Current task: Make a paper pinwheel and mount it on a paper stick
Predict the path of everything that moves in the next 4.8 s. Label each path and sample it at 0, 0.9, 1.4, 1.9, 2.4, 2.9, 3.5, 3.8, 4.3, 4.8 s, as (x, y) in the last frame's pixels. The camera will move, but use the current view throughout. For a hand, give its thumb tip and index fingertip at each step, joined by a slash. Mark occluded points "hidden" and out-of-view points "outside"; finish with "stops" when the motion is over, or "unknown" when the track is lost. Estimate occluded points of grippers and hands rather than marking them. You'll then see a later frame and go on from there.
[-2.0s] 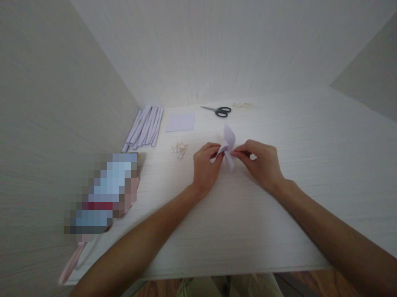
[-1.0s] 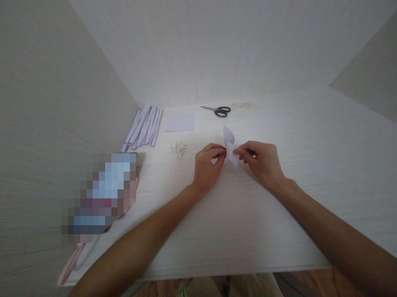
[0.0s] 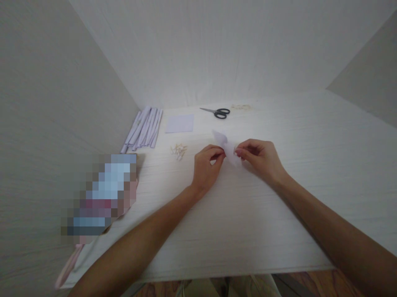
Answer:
left hand: (224, 155)/(229, 156) (224, 155)/(231, 156) (223, 154)/(227, 154) (223, 156)/(230, 156) (225, 157)/(230, 160) (225, 156)/(230, 159) (227, 150)/(226, 161) (228, 150)/(225, 161) (227, 151)/(224, 161) (224, 150)/(221, 162)
right hand: (235, 151)/(236, 153) (237, 150)/(239, 155) (235, 151)/(237, 156) (237, 151)/(238, 157) (237, 150)/(239, 158) (235, 150)/(242, 162) (233, 149)/(237, 165) stops

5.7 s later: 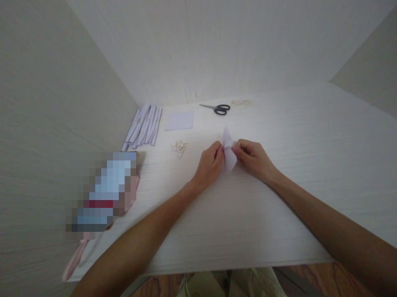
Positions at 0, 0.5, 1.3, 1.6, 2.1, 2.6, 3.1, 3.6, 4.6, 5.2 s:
left hand: (224, 146)/(221, 157) (226, 148)/(224, 157) (224, 146)/(223, 157) (223, 145)/(222, 156) (224, 147)/(223, 156) (223, 146)/(223, 156) (223, 148)/(224, 157) (224, 147)/(224, 157) (221, 148)/(220, 155) (227, 147)/(226, 144)
right hand: (231, 148)/(238, 157) (233, 143)/(239, 158) (232, 148)/(235, 158) (233, 147)/(234, 155) (229, 150)/(233, 160) (230, 151)/(230, 153) (229, 151)/(229, 158) (230, 151)/(230, 154) (232, 146)/(236, 141) (235, 145)/(233, 139)

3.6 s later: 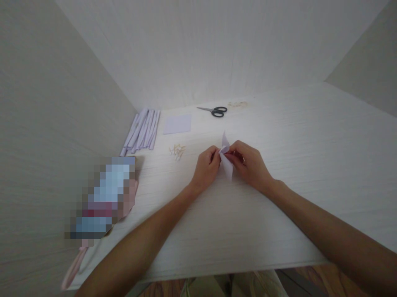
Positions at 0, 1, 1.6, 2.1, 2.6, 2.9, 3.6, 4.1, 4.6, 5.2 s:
left hand: (221, 151)/(220, 160) (218, 152)/(217, 159) (223, 151)/(222, 147) (226, 154)/(224, 148) (227, 155)/(227, 154) (226, 154)/(225, 154) (226, 157)/(224, 156) (227, 155)/(226, 155) (229, 160)/(233, 160) (223, 155)/(225, 162)
right hand: (227, 155)/(226, 157) (228, 150)/(232, 145) (231, 149)/(229, 143) (233, 149)/(234, 134) (230, 156)/(237, 129) (232, 153)/(237, 138) (233, 158)/(230, 158) (233, 157)/(228, 157) (231, 155)/(231, 157) (240, 153)/(240, 154)

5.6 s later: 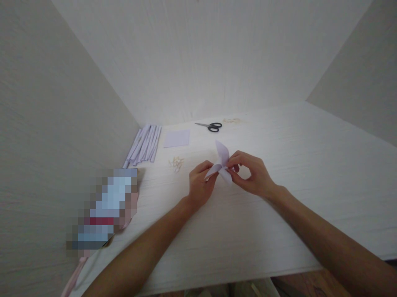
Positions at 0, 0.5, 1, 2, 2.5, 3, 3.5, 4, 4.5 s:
right hand: (230, 172)/(228, 171) (230, 173)/(227, 174) (229, 168)/(227, 166) (227, 168)/(226, 167) stops

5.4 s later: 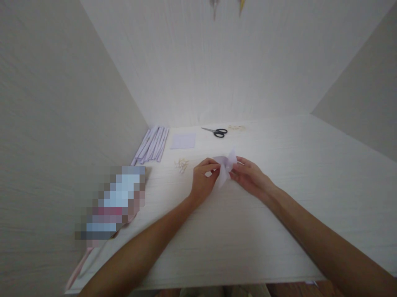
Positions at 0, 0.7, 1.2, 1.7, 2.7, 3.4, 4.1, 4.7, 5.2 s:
lavender paper pinwheel: (225, 167) (222, 163) (222, 163) (223, 165) (230, 168) (233, 170) (232, 169) (240, 161) (241, 161)
left hand: (219, 169)/(226, 170) (219, 167)/(219, 167) (222, 166)/(221, 169) (225, 170)/(223, 171) (228, 173)/(228, 172) (228, 173)/(226, 168) (227, 170)/(225, 167) (217, 162)/(215, 168) (196, 148)/(192, 152)
right hand: (232, 164)/(230, 158) (238, 163)/(231, 159) (229, 172)/(231, 156) (234, 167)/(231, 157) (232, 170)/(231, 163) (234, 171)/(232, 163) (234, 171)/(232, 162) (239, 161)/(238, 155) (239, 161)/(238, 156)

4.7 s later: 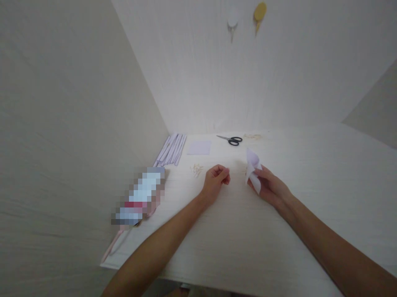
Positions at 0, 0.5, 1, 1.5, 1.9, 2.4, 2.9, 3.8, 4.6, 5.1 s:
lavender paper pinwheel: (252, 169) (253, 169) (251, 168) (250, 168) (250, 168) (263, 165) (260, 166) (257, 163) stops
rolled lavender paper stick: hidden hidden hidden (182, 147) (183, 144) (224, 156) (227, 189) (225, 206) stops
left hand: (230, 168)/(227, 175) (210, 154)/(206, 159) (179, 143)/(176, 145) (183, 150)/(180, 150) (183, 145)/(183, 146) (226, 156)/(228, 148) (229, 167)/(233, 172) (237, 172)/(248, 175) (241, 174)/(252, 177) (242, 175)/(252, 178)
right hand: (251, 170)/(251, 164) (251, 170)/(251, 164) (249, 168)/(248, 163) (249, 169)/(247, 163) (250, 169)/(247, 163) (262, 164)/(263, 160) (260, 164)/(260, 160) (256, 165)/(258, 160) (253, 165)/(255, 163) (253, 165)/(255, 162)

